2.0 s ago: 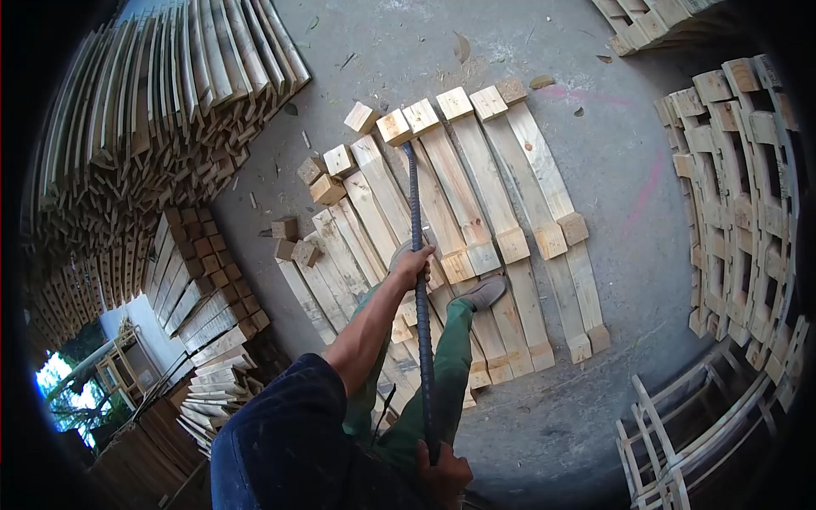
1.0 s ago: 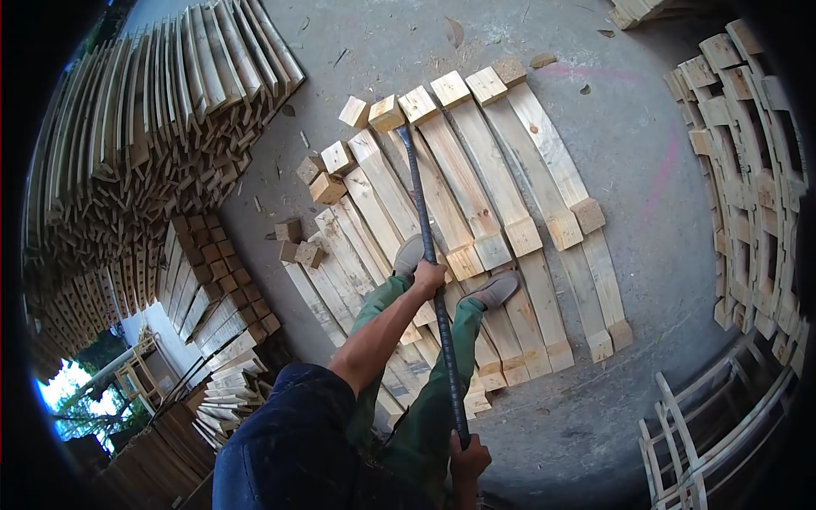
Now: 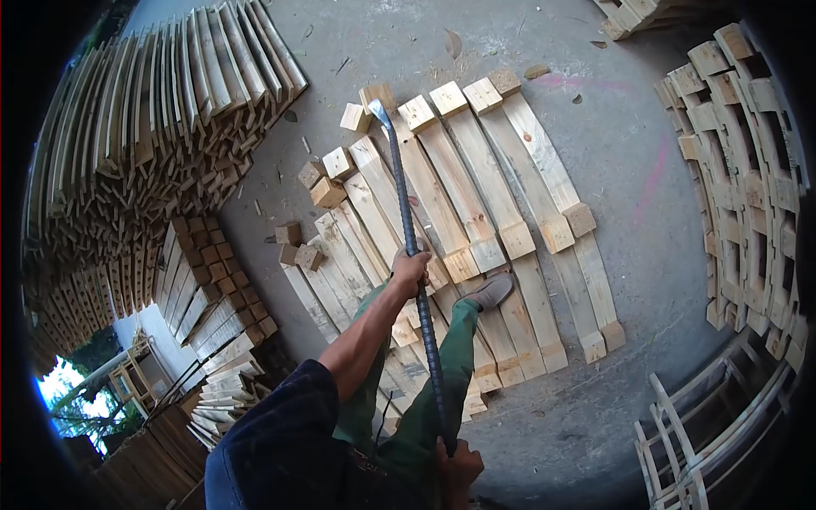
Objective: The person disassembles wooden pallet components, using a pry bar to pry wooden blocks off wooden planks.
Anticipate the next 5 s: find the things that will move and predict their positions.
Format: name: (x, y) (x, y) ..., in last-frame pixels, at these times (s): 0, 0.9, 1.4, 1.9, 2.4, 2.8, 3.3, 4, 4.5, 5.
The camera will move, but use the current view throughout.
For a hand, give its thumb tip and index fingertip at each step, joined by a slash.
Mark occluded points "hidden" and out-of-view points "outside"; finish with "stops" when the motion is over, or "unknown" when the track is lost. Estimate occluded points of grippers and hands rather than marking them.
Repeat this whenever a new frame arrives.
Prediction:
long steel pry bar: (418, 278) (497, 341) (480, 281) (482, 289) (475, 257) (483, 270) (497, 249) (472, 240) (487, 192) (575, 273)
pale wooden block: (377, 97) (370, 49) stops
pale wooden block: (417, 113) (417, 113) (417, 113) (417, 113) (417, 113) (417, 113) (405, 99) (406, 73) (402, 9) (409, 36)
left hand: (429, 255)/(423, 257) (497, 296)/(494, 303) (480, 239)/(476, 243) (484, 258)/(482, 268) (485, 222)/(485, 236) (488, 237)/(483, 246) (494, 226)/(486, 231) (479, 222)/(468, 226) (496, 180)/(486, 189) (571, 246)/(562, 253)
right hand: (439, 442)/(456, 448) (522, 497)/(536, 484) (506, 446)/(525, 438) (515, 447)/(525, 443) (516, 448)/(531, 443) (530, 440)/(540, 433) (561, 397)/(569, 408) (508, 445)/(527, 446) (569, 424)/(583, 415) (623, 459)/(631, 450)

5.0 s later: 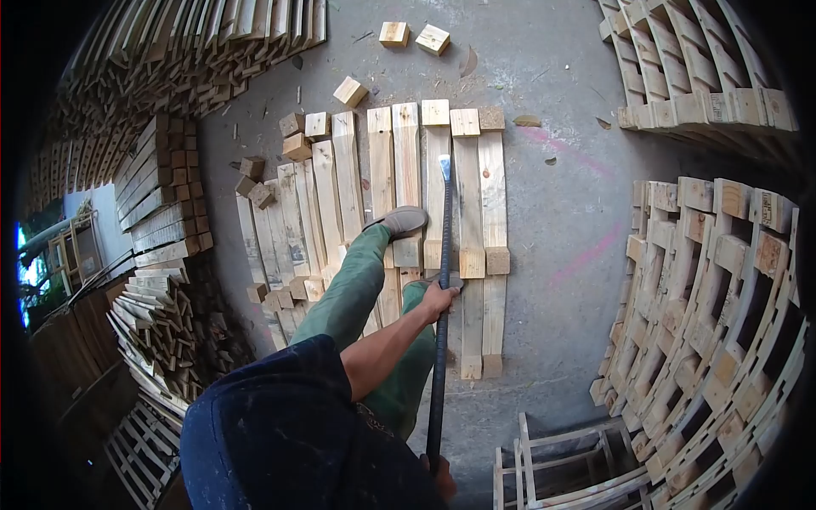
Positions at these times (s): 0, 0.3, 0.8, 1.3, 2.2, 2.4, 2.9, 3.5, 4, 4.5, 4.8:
long steel pry bar: (444, 312) (454, 312) (454, 271) (447, 268) (449, 268) (444, 274) (451, 258) (439, 270) (443, 226) (457, 254) (493, 314)
pale wooden block: (435, 112) (435, 112) (435, 112) (435, 112) (440, 109) (442, 107) (439, 106) (458, 116) (470, 79) stops
left hand: (458, 288)/(451, 290) (467, 275)/(464, 278) (465, 269)/(458, 269) (456, 244)/(453, 251) (459, 267)/(448, 266) (455, 253)/(444, 257) (458, 269)/(451, 268) (450, 259)/(443, 259) (454, 227)/(446, 225) (462, 237)/(453, 239) (500, 301)/(491, 306)
right hand: (421, 458)/(433, 457) (449, 454)/(460, 451) (457, 422)/(461, 426) (447, 416)/(457, 424) (454, 412)/(459, 421) (436, 422)/(446, 431) (444, 397)/(451, 403) (416, 398)/(425, 408) (433, 375)/(444, 380) (469, 429)/(476, 435) (482, 480)/(497, 473)

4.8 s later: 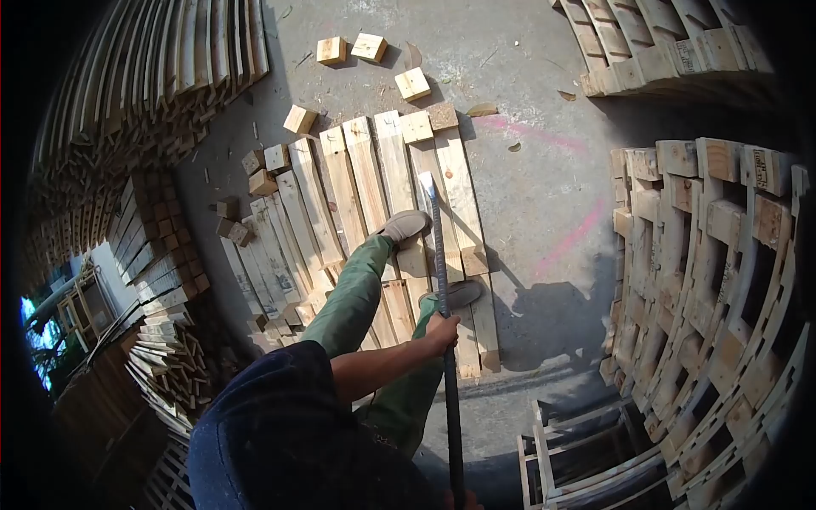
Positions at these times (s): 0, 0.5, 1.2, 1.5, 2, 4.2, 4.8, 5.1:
long steel pry bar: (447, 334) (455, 308) (454, 309) (448, 283) (438, 290) (501, 277) (518, 300) (496, 284)
pale wooden block: (416, 126) (416, 126) (439, 143) (423, 127) (436, 134) (411, 101) stops
brown wooden block: (441, 116) (441, 116) (441, 116) (441, 116) (441, 116) (441, 116) (441, 116) (474, 114)
left hand: (461, 316)/(452, 322) (462, 285)/(460, 291) (458, 278)/(455, 286) (456, 285)/(447, 285) (447, 288)/(440, 292) (503, 265)/(501, 273) (514, 265)/(511, 272) (497, 278)/(493, 286)
right hand: (446, 496)/(465, 487) (467, 451)/(476, 453) (460, 434)/(469, 439) (462, 409)/(468, 417) (440, 418)/(448, 426) (526, 436)/(534, 446) (536, 444)/(543, 455) (515, 425)/(523, 436)

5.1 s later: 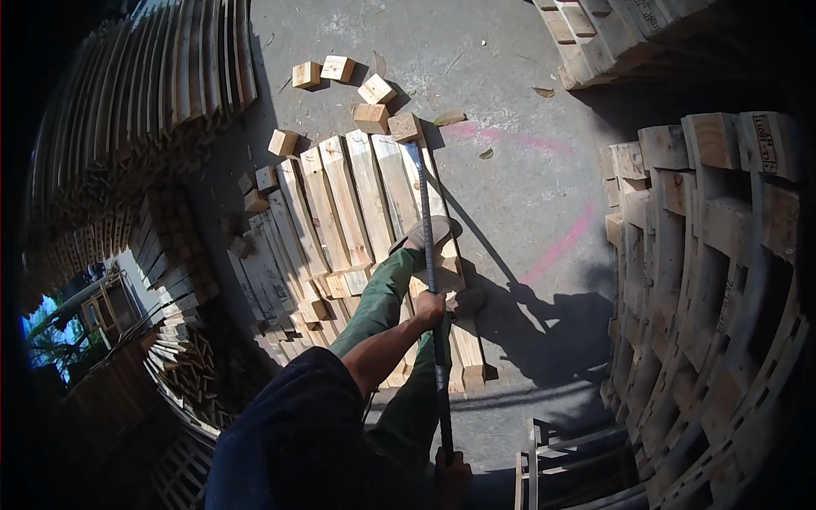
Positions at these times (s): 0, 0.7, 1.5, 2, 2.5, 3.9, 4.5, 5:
long steel pry bar: (435, 302) (413, 321) (416, 295) (432, 291) (445, 278) (429, 304) (409, 360) (421, 377)
brown wooden block: (404, 127) (417, 141) (435, 137) (438, 148) (435, 141) hidden hidden (393, 139)
left hand: (444, 296)/(441, 304) (434, 263)/(428, 271) (432, 256)/(426, 265) (441, 282)/(434, 283) (452, 274)/(446, 278) (434, 235)/(431, 237) (428, 308)/(424, 314) (438, 331)/(433, 337)
right hand: (439, 451)/(449, 463) (393, 463)/(411, 468) (390, 439)/(403, 450) (421, 439)/(432, 445) (458, 420)/(468, 426) (429, 410)/(441, 410) (395, 461)/(405, 459) (416, 471)/(423, 469)

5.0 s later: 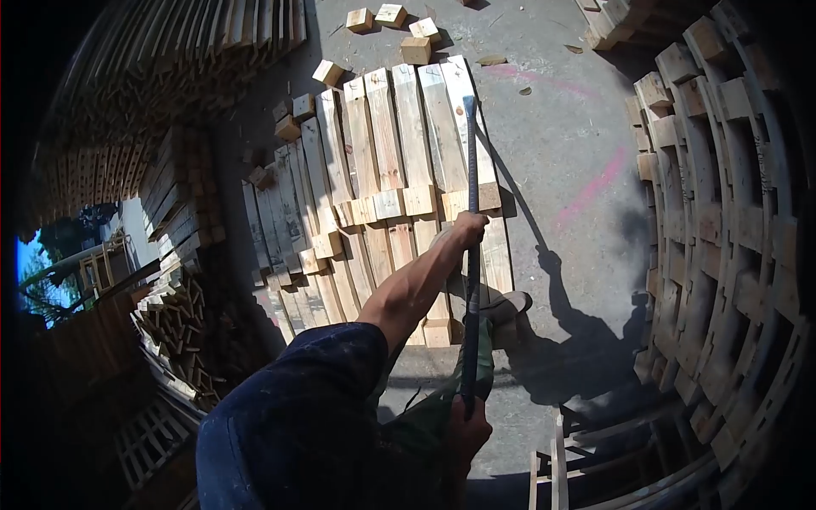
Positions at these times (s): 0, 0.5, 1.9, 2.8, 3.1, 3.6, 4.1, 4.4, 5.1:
long steel pry bar: (473, 255) (525, 388) (502, 345) (503, 328) (488, 348) (489, 305) (480, 388) (468, 365) (460, 363)
brown wooden block: (488, 196) (488, 196) (487, 188) (488, 181) (493, 186) (513, 182) stops
left hand: (488, 219)/(483, 224) (536, 399)/(528, 397) (513, 360)/(506, 360) (517, 331)/(513, 337) (502, 327)/(496, 334) (503, 303)/(501, 308) (494, 382)/(490, 387) (481, 342)/(482, 346) (476, 338)/(471, 346)
right hand: (461, 399)/(468, 400) outside (498, 479)/(503, 486) (502, 460)/(507, 465) (461, 483)/(471, 491) (471, 447)/(476, 451) outside (451, 502)/(462, 509) (425, 509)/(442, 509)

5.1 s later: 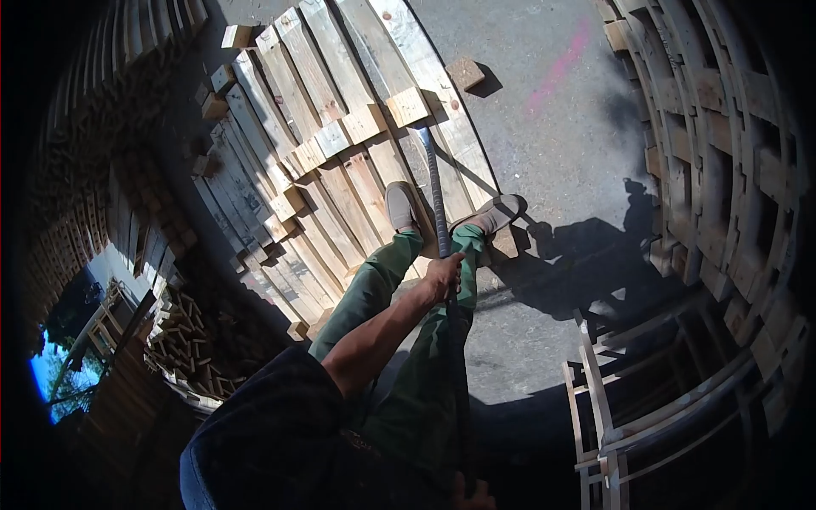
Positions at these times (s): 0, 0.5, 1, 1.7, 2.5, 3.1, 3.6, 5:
long steel pry bar: (450, 296) (443, 293) (421, 282) (473, 247) (449, 282) (402, 315) (434, 289) (413, 289)
pale wooden block: (408, 107) (408, 109) (386, 108) (397, 98) (394, 48) stops
left hand: (463, 259)/(461, 270) (455, 258)/(454, 270) (436, 251)/(436, 262) (485, 246)/(482, 255) (457, 249)/(452, 258) (421, 255)/(418, 262) (442, 248)/(443, 253) (421, 258)/(421, 265)
right hand: (451, 480)/(471, 475) (449, 457)/(460, 455) (424, 445)/(437, 446) (526, 390)/(531, 394) (493, 451)/(500, 447) (411, 473)/(427, 477) (474, 446)/(488, 455) (434, 437)/(448, 444)

